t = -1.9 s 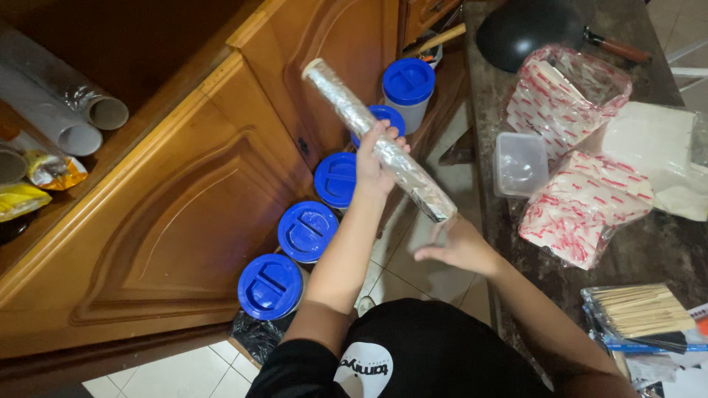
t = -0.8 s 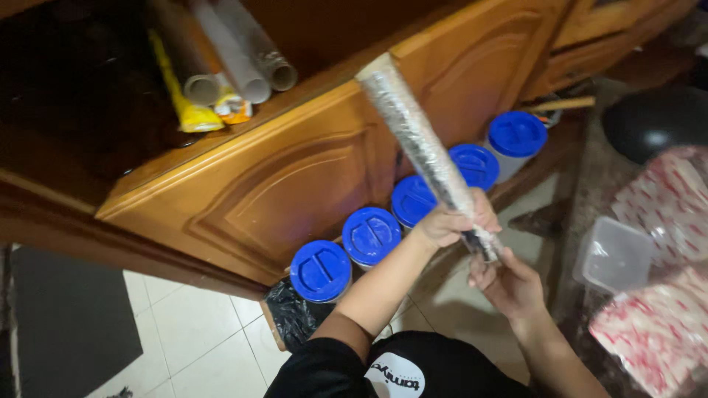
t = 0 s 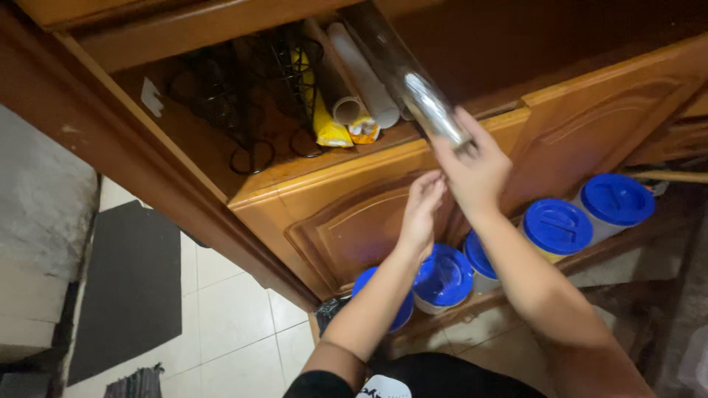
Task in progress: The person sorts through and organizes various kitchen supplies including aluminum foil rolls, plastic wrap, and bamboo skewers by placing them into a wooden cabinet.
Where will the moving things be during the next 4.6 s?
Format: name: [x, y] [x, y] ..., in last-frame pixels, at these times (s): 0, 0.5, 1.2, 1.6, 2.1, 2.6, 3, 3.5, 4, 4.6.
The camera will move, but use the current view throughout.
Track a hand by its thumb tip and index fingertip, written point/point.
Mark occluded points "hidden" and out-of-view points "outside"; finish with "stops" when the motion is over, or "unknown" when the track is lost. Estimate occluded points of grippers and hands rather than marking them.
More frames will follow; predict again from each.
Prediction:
aluminum foil roll: [409, 80] [343, 67] [336, 66] [342, 54] [348, 59] [356, 59] [356, 59] [356, 59] [352, 58] [354, 49]
clear plastic wrap roll: [380, 70] [380, 70] [380, 70] [380, 61] [372, 64] [374, 62] [379, 56] [388, 59] [392, 58] [382, 65]
left hand: [439, 183]/[440, 172] [361, 180]/[357, 177] [349, 115]/[355, 87] [353, 103]/[360, 85] [361, 103]/[366, 80] [355, 127]/[343, 90] [366, 127]/[351, 79] [374, 126]/[355, 79] [387, 105]/[392, 83] [371, 92]/[367, 65]
right hand: [439, 144]/[459, 115] [360, 117]/[370, 97] [363, 119]/[360, 93] [419, 97]/[418, 86] [406, 86]/[402, 81] [400, 85]/[393, 64] [413, 83]/[400, 53] [412, 80]/[404, 58] [423, 80]/[421, 63] [410, 103]/[403, 76]

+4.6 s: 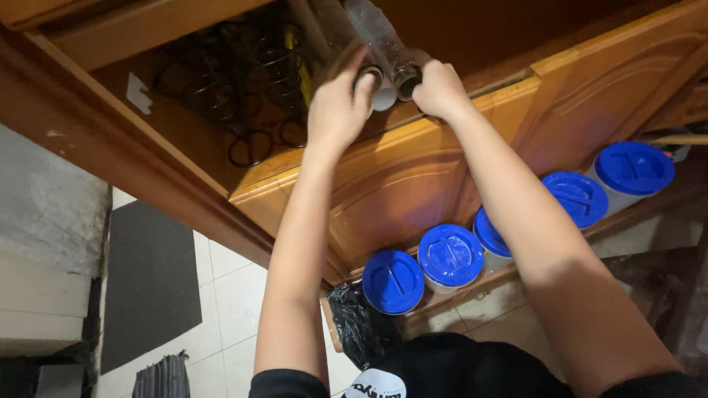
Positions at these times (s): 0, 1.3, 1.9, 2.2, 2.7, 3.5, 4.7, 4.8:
left hand: [367, 78]/[362, 47] [531, 311]/[530, 312] outside outside outside outside outside outside
right hand: [414, 84]/[406, 54] outside outside outside outside outside outside outside

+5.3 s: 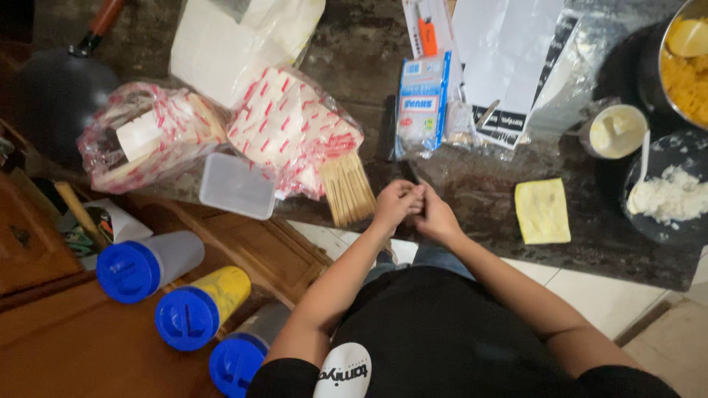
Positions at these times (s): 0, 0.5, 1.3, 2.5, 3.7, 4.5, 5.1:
bundle of folded black plastic bags: [410, 184] [445, 174] [282, 259] outside outside hidden hidden
thin folded black plastic bag: [387, 127] [388, 117] [286, 324] hidden hidden hidden hidden
blue and white ice bag pack: [421, 105] [421, 105] [421, 105] [421, 105] [421, 105] [421, 105] [427, 185]
left hand: [416, 188]/[410, 184] [392, 137]/[377, 123] [307, 248]/[298, 234] outside outside [378, 284]/[385, 291] [374, 212]/[395, 210]
right hand: [414, 213]/[419, 179] [451, 187]/[449, 176] [319, 218]/[303, 205] outside outside [453, 200]/[457, 195] [431, 205]/[432, 210]

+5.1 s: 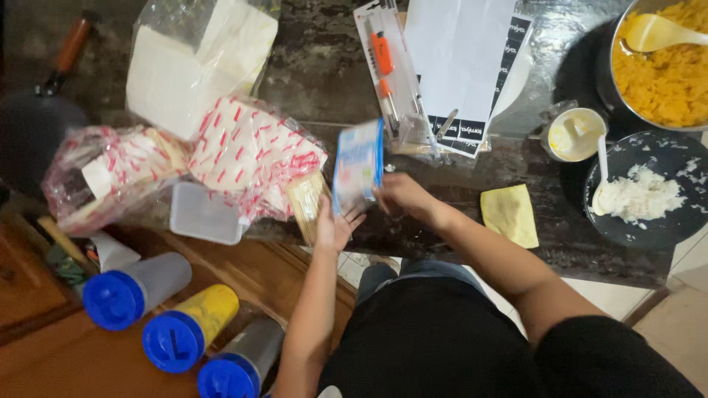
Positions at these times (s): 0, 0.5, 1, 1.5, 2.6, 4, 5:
white marker with black cap: [447, 124] [445, 117] [443, 103] [385, 150] outside outside outside
small white paper packet: hidden [408, 132] [406, 126] [363, 178] outside outside outside
left hand: [326, 198]/[349, 195] [352, 190]/[342, 180] [411, 137]/[393, 134] [349, 186]/[361, 182] outside outside outside
right hand: [377, 187]/[379, 193] [422, 145]/[433, 132] [438, 126]/[457, 125] [396, 171]/[393, 170] outside outside outside

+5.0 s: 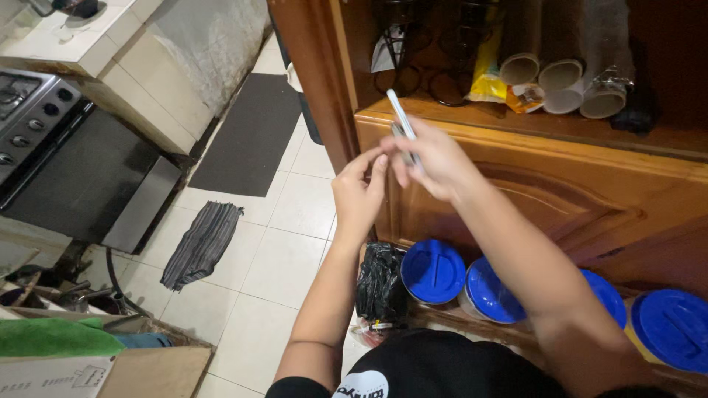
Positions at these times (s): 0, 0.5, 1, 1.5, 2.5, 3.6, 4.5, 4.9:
white marker with black cap: [404, 127] [395, 83] [368, 64] stops
left hand: [383, 154]/[380, 146] [367, 139]/[366, 128] [378, 111]/[381, 100] [453, 241]/[461, 221] outside outside outside outside
right hand: [399, 139]/[392, 128] [392, 104]/[396, 77] [398, 107]/[393, 96] [434, 231]/[434, 208] outside outside outside outside

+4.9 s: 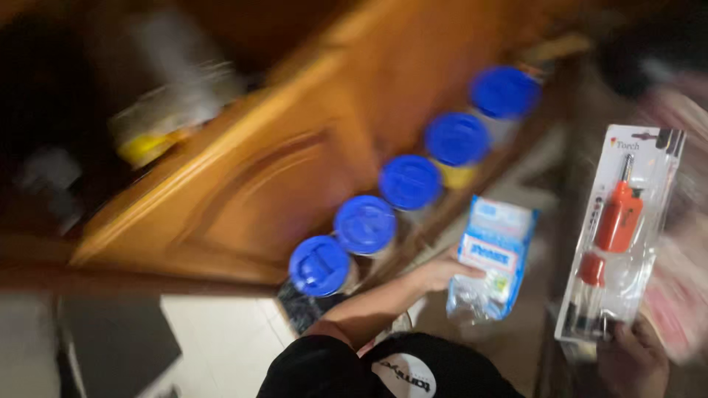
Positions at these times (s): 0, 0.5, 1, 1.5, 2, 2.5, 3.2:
blue and white ice bag pack: [490, 259] [281, 256] [245, 266] [137, 105] [146, 76] [102, 52] hidden
orange kitchen torch in blister pack: [618, 232] [203, 56] [151, 72] [119, 50] [119, 50] [119, 50] hidden
left hand: [480, 272]/[489, 250] [301, 272]/[295, 233] [265, 281]/[259, 238] [172, 130]/[138, 92] [142, 109]/[113, 103] [145, 107]/[129, 86] [407, 233]/[394, 242]
right hand: [615, 315]/[610, 294] [270, 74]/[261, 58] [197, 56]/[204, 63] [162, 24]/[184, 44] [173, 76]/[156, 59] [157, 29]/[152, 9] [508, 294]/[493, 308]

